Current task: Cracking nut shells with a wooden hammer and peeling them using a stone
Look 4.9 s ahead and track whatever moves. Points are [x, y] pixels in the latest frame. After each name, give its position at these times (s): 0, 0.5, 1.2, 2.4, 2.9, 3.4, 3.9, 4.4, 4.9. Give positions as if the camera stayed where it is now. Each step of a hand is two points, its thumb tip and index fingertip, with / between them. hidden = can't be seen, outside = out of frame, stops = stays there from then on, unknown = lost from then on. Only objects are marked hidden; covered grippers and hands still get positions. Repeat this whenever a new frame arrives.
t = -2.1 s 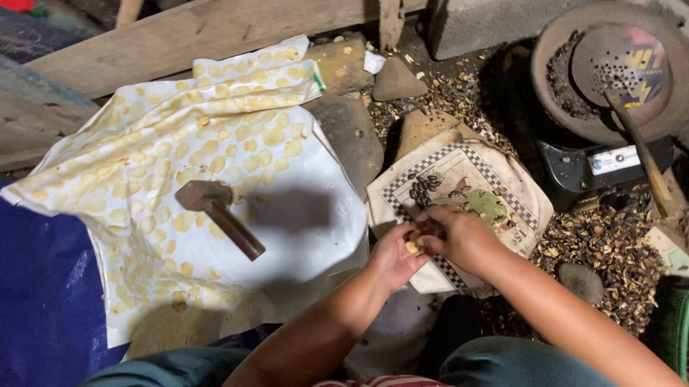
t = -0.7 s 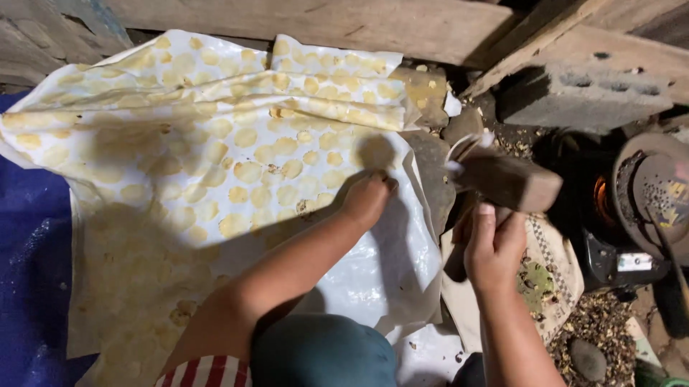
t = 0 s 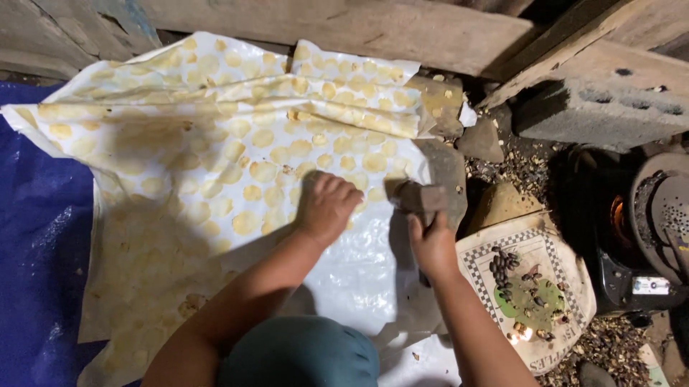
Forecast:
hammer with wooden handle: [420, 210] [404, 218] [437, 207] [387, 216] [408, 234] [427, 241] [424, 202] [421, 206] [482, 223]
left hand: [360, 199]/[357, 197] [370, 196]/[369, 180] [376, 204]/[367, 203] [342, 203]/[337, 171] [339, 177]/[334, 150] [375, 185]/[376, 188] [382, 176]/[384, 166] [328, 181]/[326, 172] [392, 203]/[390, 203]
right hand: [410, 219]/[428, 217] [395, 229]/[415, 232] [431, 215]/[432, 231] [379, 224]/[398, 225] [399, 244]/[416, 252] [416, 251]/[420, 248] [412, 210]/[429, 214] [415, 215]/[432, 212] [465, 234]/[445, 259]

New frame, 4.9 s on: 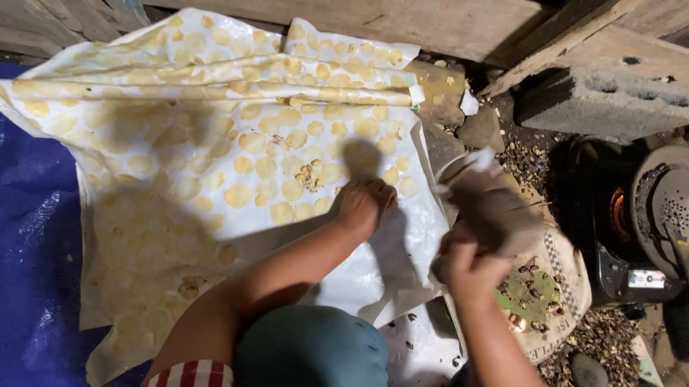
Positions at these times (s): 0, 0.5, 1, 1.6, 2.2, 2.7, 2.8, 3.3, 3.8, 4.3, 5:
hammer with wooden handle: [484, 220] [437, 197] [491, 214] [420, 201] [400, 217] [374, 202] [376, 201] [378, 201] [380, 220] [381, 220] [365, 217]
left hand: [391, 198]/[389, 198] [321, 167]/[323, 159] [380, 202]/[385, 181] [318, 169]/[318, 159] [341, 192]/[338, 189] [318, 180]/[322, 170] [319, 178]/[319, 177] [324, 189]/[326, 187] [332, 182]/[335, 171] [308, 180]/[308, 177] [306, 183]/[305, 165]
right hand: [465, 231]/[443, 256] [419, 211]/[434, 225] [463, 227]/[444, 256] [406, 215]/[424, 229] [389, 230]/[403, 238] [362, 218]/[383, 214] [362, 216]/[388, 207] [365, 214]/[380, 217] [372, 232]/[389, 234] [368, 235]/[387, 237] [355, 235]/[377, 234]

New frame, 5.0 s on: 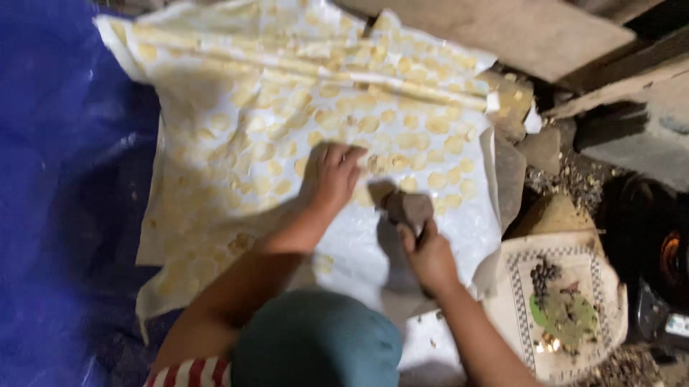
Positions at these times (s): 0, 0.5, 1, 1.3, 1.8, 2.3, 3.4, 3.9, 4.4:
hammer with wooden handle: [410, 215] [421, 220] [391, 222] [417, 203] [389, 228] [373, 220] [424, 241] stops
white plastic sheet with yellow chips: [314, 156] [314, 156] [314, 156] [314, 156] [311, 147] [303, 137] [389, 145] stops
left hand: [360, 171]/[364, 153] [367, 191]/[363, 189] [347, 187]/[351, 173] [321, 147]/[315, 130] [315, 59]/[344, 101] [272, 18]/[280, 29] [324, 261]/[333, 243] unknown
right hand: [401, 230]/[420, 233] [412, 235]/[423, 245] [388, 238]/[407, 231] [404, 223]/[428, 234] [385, 254]/[399, 255] [368, 253]/[385, 231] outside/[688, 344] outside outside

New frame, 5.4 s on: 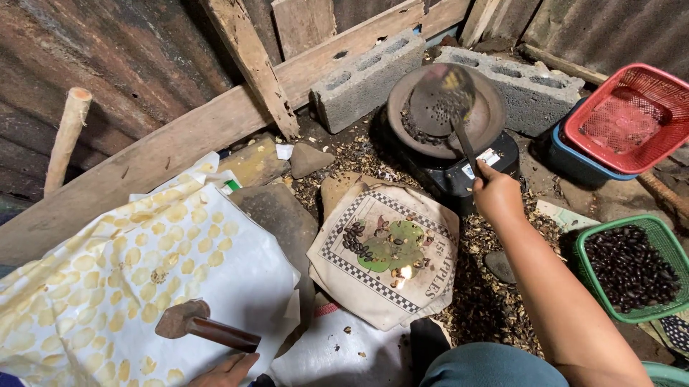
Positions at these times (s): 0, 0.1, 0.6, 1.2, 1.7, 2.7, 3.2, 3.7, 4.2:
round gray stone: [500, 267] [500, 267] [500, 267] [492, 253] [484, 241] [386, 236] [398, 231] [392, 220] [392, 230]
left hand: [239, 383]/[256, 357] [238, 381]/[255, 358] outside/[271, 352] [377, 262]/[373, 235] [374, 255]/[375, 247] [368, 235]/[368, 222] [381, 236]/[378, 228] [370, 232]/[373, 222] [379, 233]/[376, 226]
right hand: [481, 183]/[482, 166] [484, 181]/[483, 164] [481, 163]/[473, 129] [485, 234]/[508, 216] [482, 249]/[491, 234] [391, 249]/[389, 226] [401, 246]/[405, 228] [394, 229]/[396, 210] [396, 242]/[393, 221]

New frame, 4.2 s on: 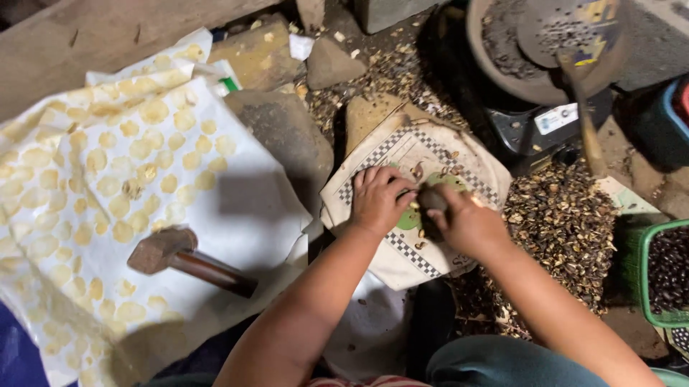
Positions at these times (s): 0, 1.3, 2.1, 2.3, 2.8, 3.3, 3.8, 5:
round gray stone: [433, 200] [419, 196] [415, 200] [432, 192] [435, 198] [434, 187] [439, 202] [428, 191]
left hand: [412, 196]/[410, 187] [395, 196]/[396, 181] [400, 205]/[400, 181] [400, 199]/[402, 182] [412, 197]/[409, 191] [397, 197]/[401, 185] [409, 202]/[408, 194] [406, 206]/[404, 189]
right hand: [433, 215]/[434, 188] [424, 211]/[423, 184] [418, 217]/[419, 188] [433, 207]/[439, 184] [443, 217]/[447, 193] [433, 204]/[441, 182] [445, 222]/[447, 198] [434, 207]/[439, 175]

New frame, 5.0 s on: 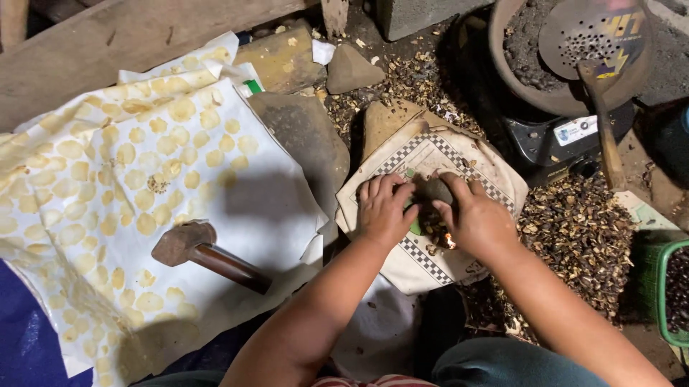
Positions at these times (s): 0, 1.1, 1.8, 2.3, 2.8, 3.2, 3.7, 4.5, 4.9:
round gray stone: [435, 190] [448, 193] [428, 209] [446, 190] [449, 191] [483, 180] [489, 183] stops
left hand: [413, 205]/[411, 188] [420, 207]/[416, 196] [405, 213]/[403, 199] [424, 208]/[416, 180] [423, 233]/[403, 195] [407, 218]/[412, 205] [418, 208]/[419, 208] [394, 230]/[395, 231] [415, 232]/[418, 227]
right hand: [441, 206]/[447, 174] [453, 213]/[458, 186] [437, 230]/[435, 203] [446, 204]/[457, 176] [449, 207]/[459, 188] [469, 207]/[470, 169] [440, 211]/[443, 201] [464, 225]/[457, 218] [430, 227]/[434, 221]

